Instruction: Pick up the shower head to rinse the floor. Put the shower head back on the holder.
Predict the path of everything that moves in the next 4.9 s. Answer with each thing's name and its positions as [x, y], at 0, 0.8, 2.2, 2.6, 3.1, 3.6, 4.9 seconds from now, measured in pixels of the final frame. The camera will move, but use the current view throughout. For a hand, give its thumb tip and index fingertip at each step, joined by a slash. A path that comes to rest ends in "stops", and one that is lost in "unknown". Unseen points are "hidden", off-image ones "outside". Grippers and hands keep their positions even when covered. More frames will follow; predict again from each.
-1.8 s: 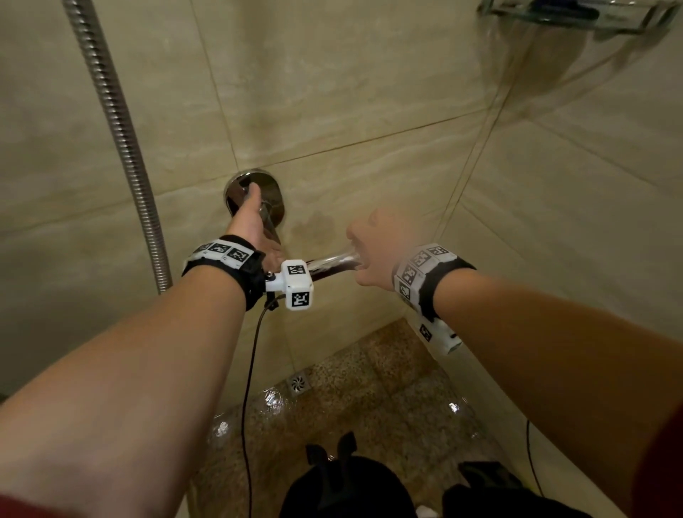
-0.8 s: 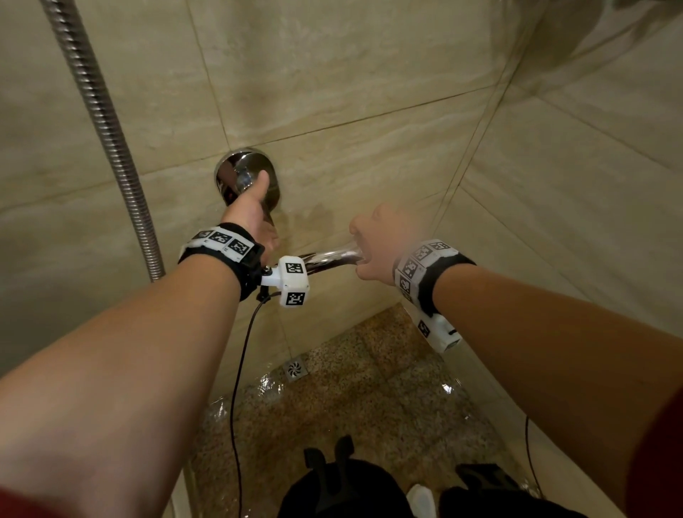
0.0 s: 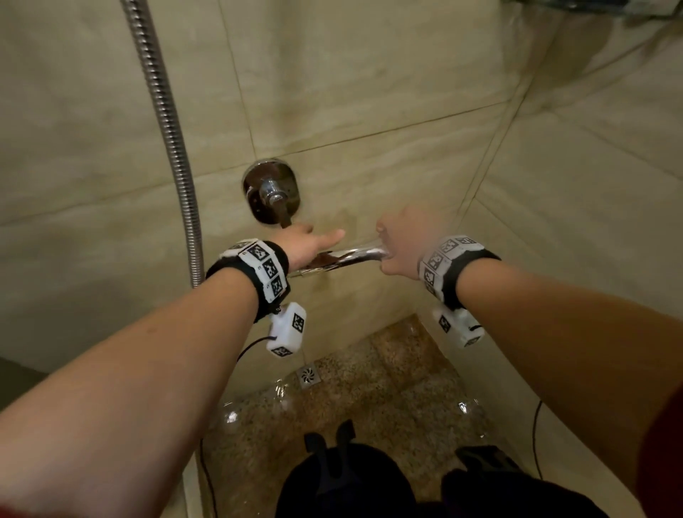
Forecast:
chrome handheld shower head with hose: [370, 253] [416, 236] [430, 171] [443, 153] [451, 93] [446, 88] outside
left hand: [346, 223]/[311, 225] [383, 269]/[377, 257] [414, 240]/[422, 231] [432, 236]/[437, 222] [438, 214]/[432, 207] [439, 209]/[434, 204] [456, 25]/[440, 36]
right hand: [383, 265]/[381, 230] [431, 252]/[421, 213] [446, 146]/[453, 128] [449, 128]/[464, 106] [464, 49]/[481, 29] [460, 32]/[477, 11] outside

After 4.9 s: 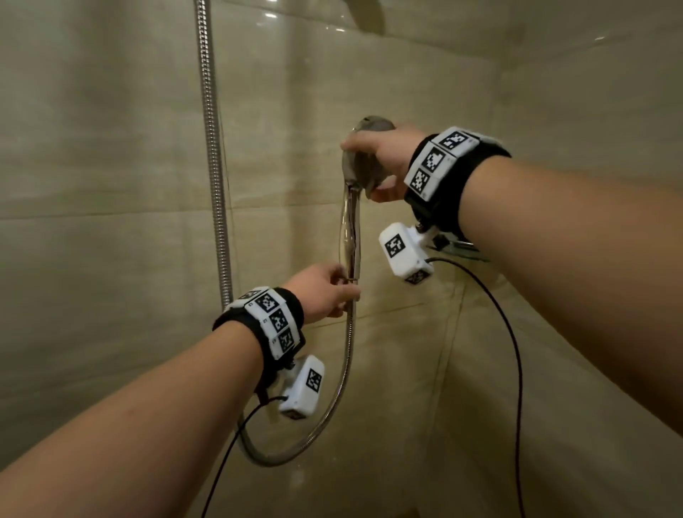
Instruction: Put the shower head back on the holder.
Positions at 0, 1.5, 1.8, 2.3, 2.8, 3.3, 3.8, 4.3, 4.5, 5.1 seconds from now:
chrome handheld shower head with hose: [353, 190] [370, 119] [370, 109] [372, 95] [394, 96] [396, 108] [392, 107] [394, 95] [392, 89] [387, 71]
left hand: [358, 287]/[353, 288] [370, 220]/[373, 228] [379, 211]/[382, 221] [392, 205]/[391, 211] [403, 205]/[402, 217] [408, 209]/[407, 222] [406, 209]/[405, 223] [402, 195]/[402, 208] [399, 188]/[400, 201] [400, 175]/[400, 192]
right hand: [334, 144]/[357, 151] [375, 140]/[372, 146] [382, 133]/[376, 136] [389, 142]/[403, 77] [388, 156]/[394, 109] [392, 156]/[396, 131] [389, 157]/[391, 131] [379, 153]/[385, 144] [379, 150]/[385, 140] [375, 127]/[384, 119]

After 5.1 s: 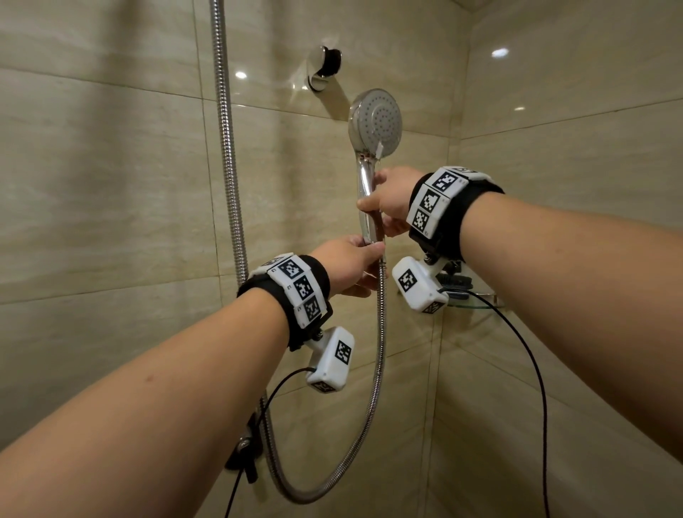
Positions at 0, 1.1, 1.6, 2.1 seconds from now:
chrome handheld shower head with hose: [366, 161] [353, 59] [349, 54] hidden
left hand: [384, 244]/[384, 259] [345, 165]/[347, 170] [352, 157]/[352, 160] unknown
right hand: [358, 205]/[364, 196] outside/[364, 32] outside/[360, 6] unknown

